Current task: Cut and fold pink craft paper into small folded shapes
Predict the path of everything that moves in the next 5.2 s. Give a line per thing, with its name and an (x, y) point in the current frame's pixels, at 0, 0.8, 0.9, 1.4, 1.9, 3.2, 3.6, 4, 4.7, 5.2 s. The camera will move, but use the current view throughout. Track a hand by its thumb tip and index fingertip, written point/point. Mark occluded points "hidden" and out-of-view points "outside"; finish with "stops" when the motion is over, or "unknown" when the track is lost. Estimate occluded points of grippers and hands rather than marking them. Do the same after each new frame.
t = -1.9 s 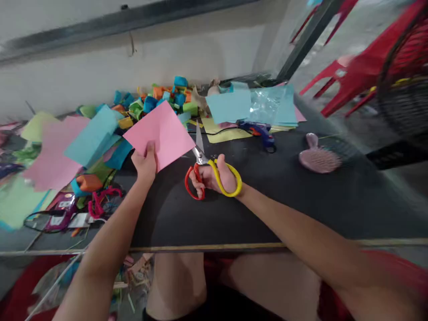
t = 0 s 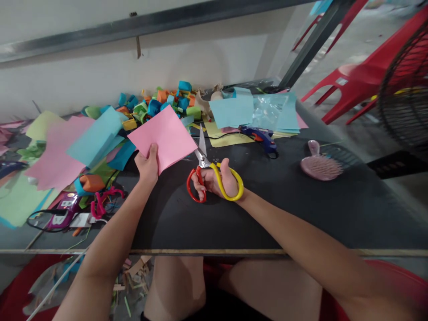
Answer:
red and yellow scissors: (210, 172) (210, 174) (210, 175) (212, 172) (211, 172) (210, 173) (210, 173) (215, 168) (217, 158) (226, 154)
pink paper sheet: (163, 139) (163, 140) (162, 140) (165, 141) (164, 140) (158, 137) (150, 135) (154, 137) (180, 156) (190, 194)
left hand: (155, 144)/(154, 146) (155, 145)/(154, 147) (155, 145)/(153, 146) (157, 146)/(156, 148) (156, 145)/(155, 147) (150, 143)/(147, 143) (144, 142)/(143, 143) (149, 142)/(147, 144) (173, 155)/(172, 153) (194, 183)/(195, 178)
right hand: (229, 155)/(198, 185) (228, 157)/(194, 187) (224, 159)/(193, 189) (223, 156)/(197, 185) (224, 155)/(197, 185) (222, 156)/(198, 187) (224, 155)/(200, 185) (222, 159)/(202, 176) (212, 157)/(214, 151) (194, 179)/(188, 167)

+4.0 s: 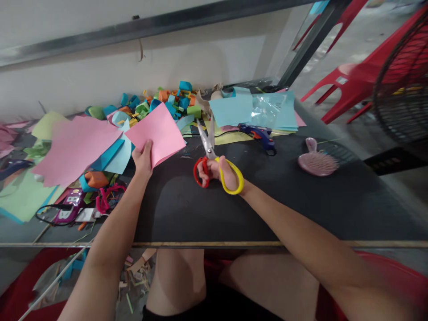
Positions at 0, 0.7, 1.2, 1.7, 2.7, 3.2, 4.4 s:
red and yellow scissors: (214, 163) (216, 154) (225, 149) stops
pink paper sheet: (156, 135) (181, 153) (190, 189) (186, 177) (191, 187) (202, 131) (194, 155)
left hand: (150, 139)/(149, 141) (174, 152)/(173, 150) (194, 178)/(195, 173) (187, 162)/(182, 162) (190, 165)/(182, 151) (177, 148)/(178, 146) (193, 173)/(202, 172)
right hand: (221, 154)/(202, 172) (211, 153)/(214, 148) (194, 174)/(189, 163) (199, 161)/(199, 158) (200, 171)/(199, 169) (220, 147)/(223, 147) (205, 168)/(206, 170)

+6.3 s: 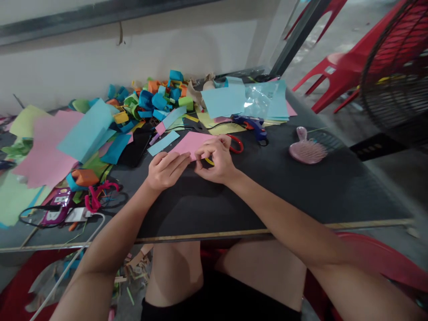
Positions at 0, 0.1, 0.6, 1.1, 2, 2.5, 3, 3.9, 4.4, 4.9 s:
pink paper sheet: (192, 144) (188, 146) (189, 147) (188, 135) (173, 129) (172, 140) (170, 150) (186, 149) (181, 134) (186, 148)
left hand: (184, 165)/(192, 160) (183, 166)/(193, 160) (181, 164)/(191, 161) (180, 161)/(187, 158) (146, 137)/(152, 141) unknown
right hand: (200, 161)/(203, 158) (199, 160)/(202, 158) (203, 157)/(207, 156) (207, 155)/(213, 153) (200, 154)/(206, 125) (188, 174)/(183, 145) (181, 182)/(179, 147) (202, 142)/(198, 149) (203, 142)/(203, 147) (194, 157)/(195, 157)

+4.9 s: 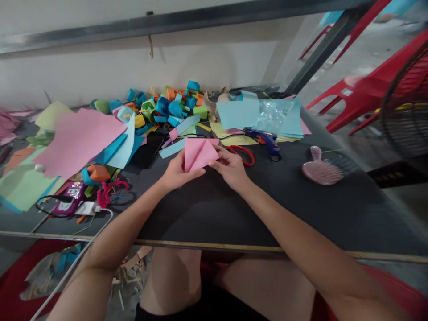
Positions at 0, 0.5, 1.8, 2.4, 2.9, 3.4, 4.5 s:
pink paper sheet: (199, 153) (206, 138) (201, 150) (201, 152) (202, 152) (202, 151) (201, 140)
left hand: (205, 172)/(197, 150) (182, 154)/(182, 155) (164, 140)/(162, 149) (164, 142)/(164, 149) (165, 142)/(164, 150) (165, 142)/(165, 148) (166, 140)/(158, 136)
right hand: (207, 163)/(208, 163) (228, 143)/(226, 142) (249, 133)/(244, 139) (247, 137)/(242, 141) (247, 138)/(242, 139) (248, 136)/(243, 142) (239, 140)/(241, 150)

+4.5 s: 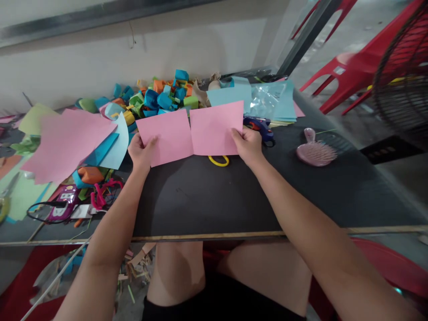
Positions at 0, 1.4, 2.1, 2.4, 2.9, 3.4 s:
red and yellow scissors: (219, 160) (219, 160) (219, 160) (219, 160) (219, 160) (217, 146)
pink paper sheet: (193, 133) (194, 133) (224, 125) (218, 130) (195, 146) (164, 131)
pink paper half sheet: hidden hidden (161, 135) (160, 142) (152, 160) (152, 160)
left hand: (156, 136)/(148, 133) (151, 137)/(153, 147) (145, 136)/(144, 146) (147, 141)/(139, 130) (178, 154)/(177, 136) (149, 137)/(152, 144)
right hand: (231, 130)/(234, 140) (237, 125)/(240, 141) (244, 122)/(246, 139) (239, 125)/(243, 141) (214, 137)/(221, 151) (217, 148)/(224, 139)

